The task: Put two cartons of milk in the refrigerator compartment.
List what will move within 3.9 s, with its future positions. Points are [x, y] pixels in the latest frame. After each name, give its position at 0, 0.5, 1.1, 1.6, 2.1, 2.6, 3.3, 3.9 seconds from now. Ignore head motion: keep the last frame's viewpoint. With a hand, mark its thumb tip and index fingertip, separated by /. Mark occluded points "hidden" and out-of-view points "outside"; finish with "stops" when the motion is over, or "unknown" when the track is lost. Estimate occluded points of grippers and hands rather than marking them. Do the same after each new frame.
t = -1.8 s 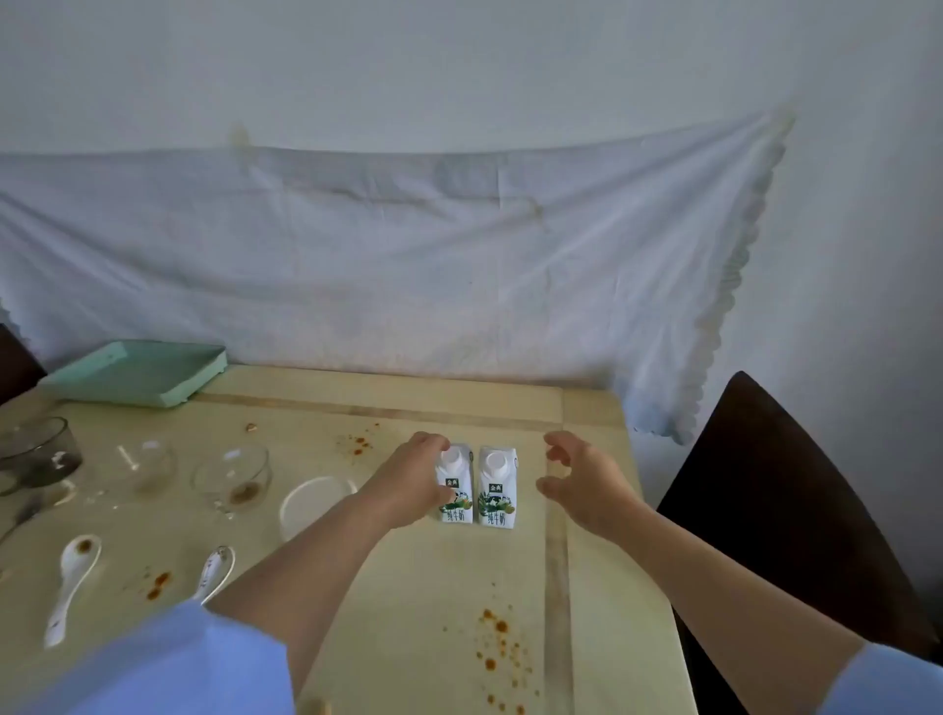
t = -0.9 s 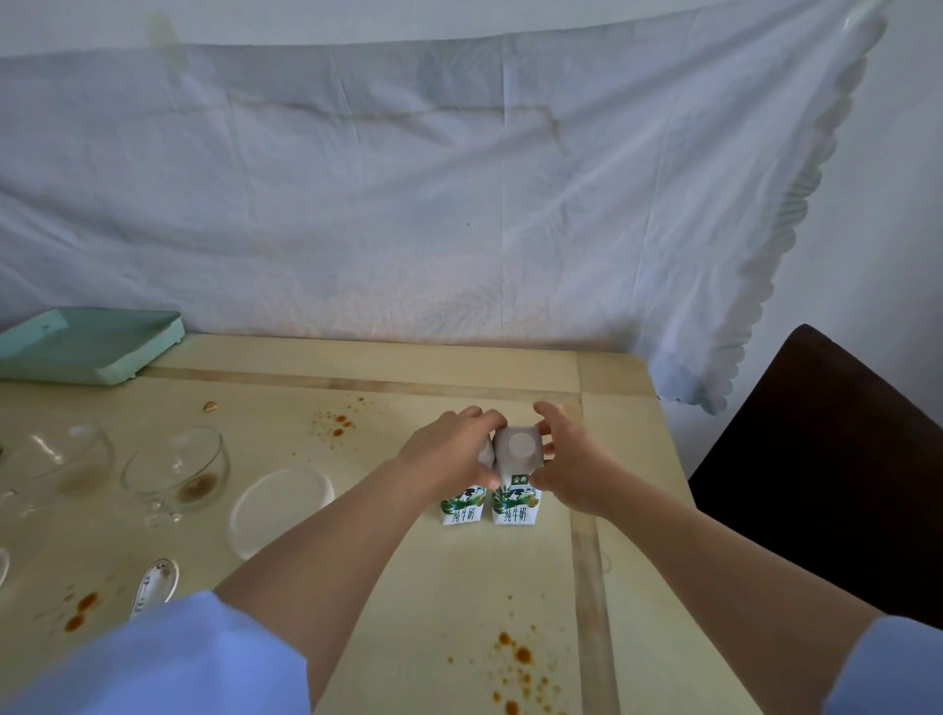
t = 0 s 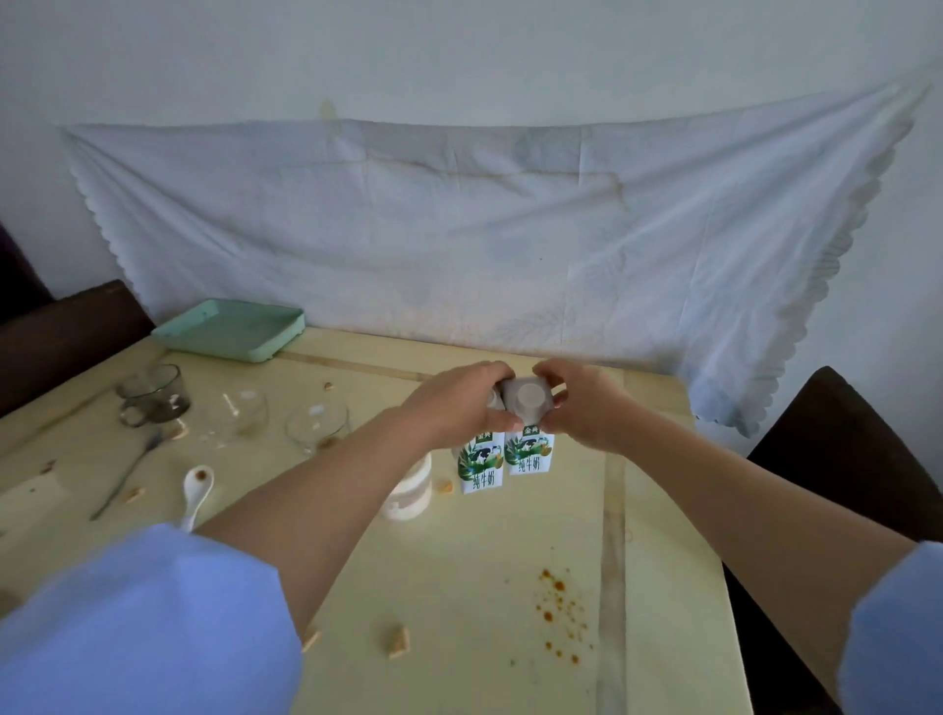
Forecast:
white and green milk carton: [480, 450] outside hidden hidden hidden hidden hidden hidden
white and green milk carton: [528, 429] [172, 660] hidden hidden hidden hidden hidden hidden
left hand: [525, 423]/[515, 388] [143, 685]/[95, 597] unknown
right hand: [541, 422]/[533, 367] [188, 624]/[144, 509] unknown

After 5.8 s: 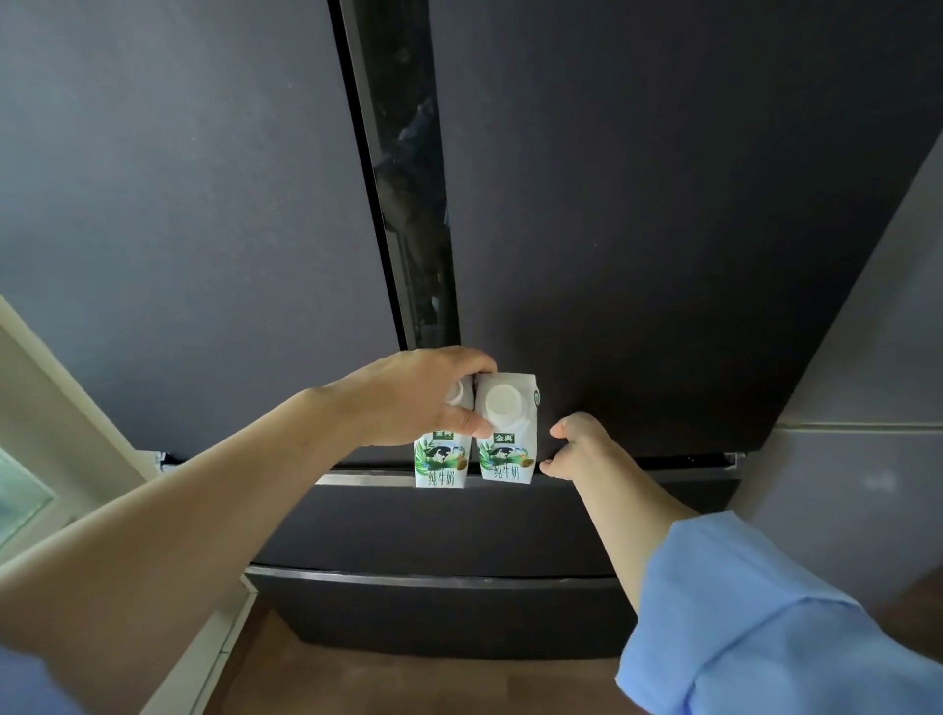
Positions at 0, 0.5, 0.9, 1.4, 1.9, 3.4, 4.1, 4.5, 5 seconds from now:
white and green milk carton: [443, 445] [463, 450] [457, 475] [433, 514] [120, 525] [440, 234] outside outside [546, 5]
white and green milk carton: [507, 431] [524, 436] [516, 461] [513, 501] [251, 523] [674, 158] outside outside outside
dark refrigerator door: [648, 229] [645, 232] [635, 237] [669, 194] [730, 92] outside stops
left hand: [494, 430]/[502, 379] [515, 436]/[519, 385] [507, 464]/[512, 411] [494, 500]/[512, 424] [183, 535]/[291, 341] [515, 187]/outside outside outside outside
right hand: [550, 439]/[553, 436] [549, 446]/[557, 441] [552, 460]/[551, 445] [584, 452]/[595, 452] outside [645, 166]/outside outside outside outside

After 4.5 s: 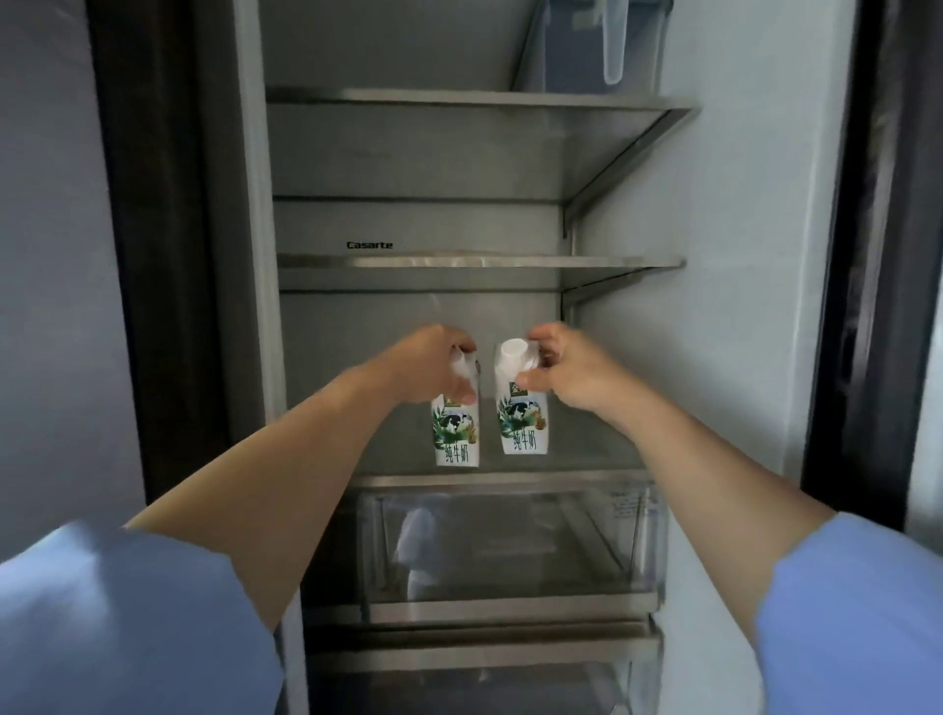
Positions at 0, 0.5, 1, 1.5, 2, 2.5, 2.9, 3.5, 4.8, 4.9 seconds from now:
dark refrigerator door: [921, 369] [921, 369] [921, 369] [921, 369] [921, 369] [921, 369] [921, 369] outside hidden outside
left hand: [477, 397]/[475, 348] [479, 389]/[474, 349] [471, 409]/[464, 319] [453, 359]/[459, 289] [270, 487]/[327, 383] unknown
right hand: [510, 387]/[522, 339] [503, 383]/[509, 354] [507, 401]/[532, 338] [522, 340]/[521, 304] [398, 412]/[405, 344] unknown

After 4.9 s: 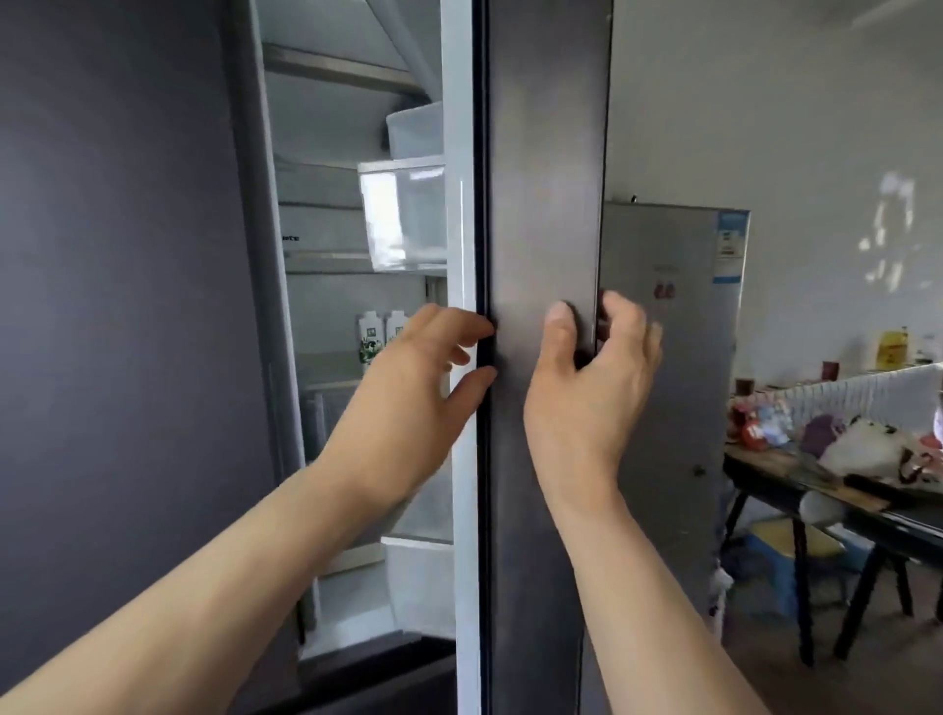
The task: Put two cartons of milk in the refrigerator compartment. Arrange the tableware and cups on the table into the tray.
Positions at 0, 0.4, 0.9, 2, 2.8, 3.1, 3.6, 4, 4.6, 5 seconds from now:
dark refrigerator door: [530, 354] [408, 335] [422, 310] [367, 369] hidden hidden hidden hidden hidden hidden
left hand: [493, 368]/[500, 331] [307, 377]/[308, 318] [267, 363]/[261, 302] [377, 380]/[388, 348] [907, 441]/[932, 425] outside outside outside outside unknown
right hand: [565, 305]/[598, 295] [329, 310]/[371, 278] [283, 323]/[298, 280] [412, 367]/[404, 348] outside/[933, 423] outside outside outside outside unknown

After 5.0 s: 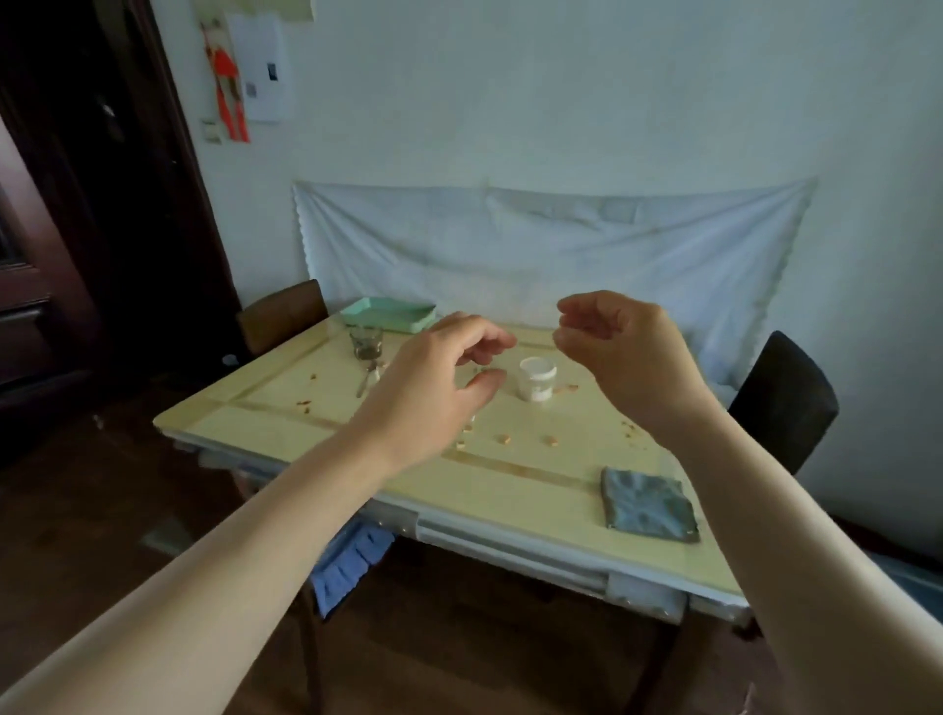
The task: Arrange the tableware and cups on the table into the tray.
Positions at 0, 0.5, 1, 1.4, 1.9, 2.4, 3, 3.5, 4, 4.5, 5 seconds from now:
white lidded jar: [538, 379] [538, 379] [538, 379] [536, 374] [536, 373] [536, 359] [475, 287] [451, 297] [452, 310] stops
left hand: [505, 374]/[517, 335] [501, 305]/[510, 289] [496, 348]/[502, 341] [522, 368]/[521, 360] [523, 366]/[523, 364] [524, 351]/[523, 348] [464, 288]/[464, 280] [439, 296]/[444, 291] [441, 308]/[445, 302] [440, 306]/[444, 303] [429, 288]/[435, 288]
right hand: [555, 329]/[553, 301] [558, 303]/[567, 284] [540, 350]/[557, 333] [536, 369]/[550, 359] [540, 366]/[549, 361] [536, 350]/[546, 350] [479, 280]/[486, 277] [456, 293]/[461, 291] [458, 306]/[460, 305] [457, 307]/[460, 302] [446, 280]/[444, 278]

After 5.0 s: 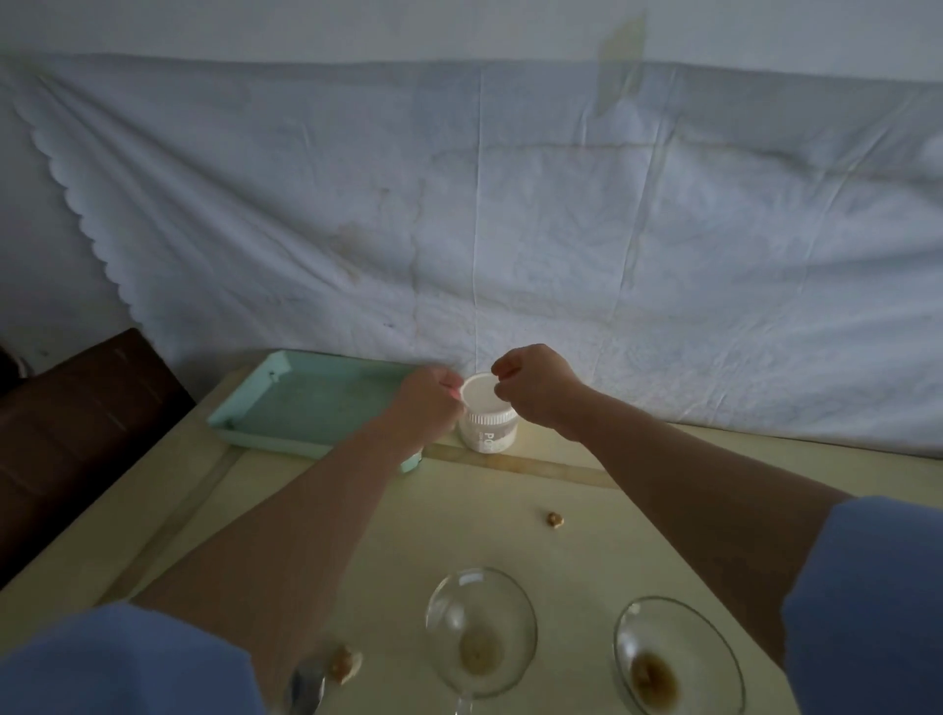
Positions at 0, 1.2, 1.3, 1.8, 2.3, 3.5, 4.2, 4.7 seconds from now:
white ceramic spoon with brown stain: outside outside outside outside outside outside [516, 697] [504, 685]
left hand: [453, 403]/[466, 395] outside outside outside outside outside [544, 703]/outside [527, 685]/[524, 701]
right hand: [509, 385]/[494, 365] outside outside outside outside outside [648, 657]/[634, 662] [687, 661]/[669, 670]

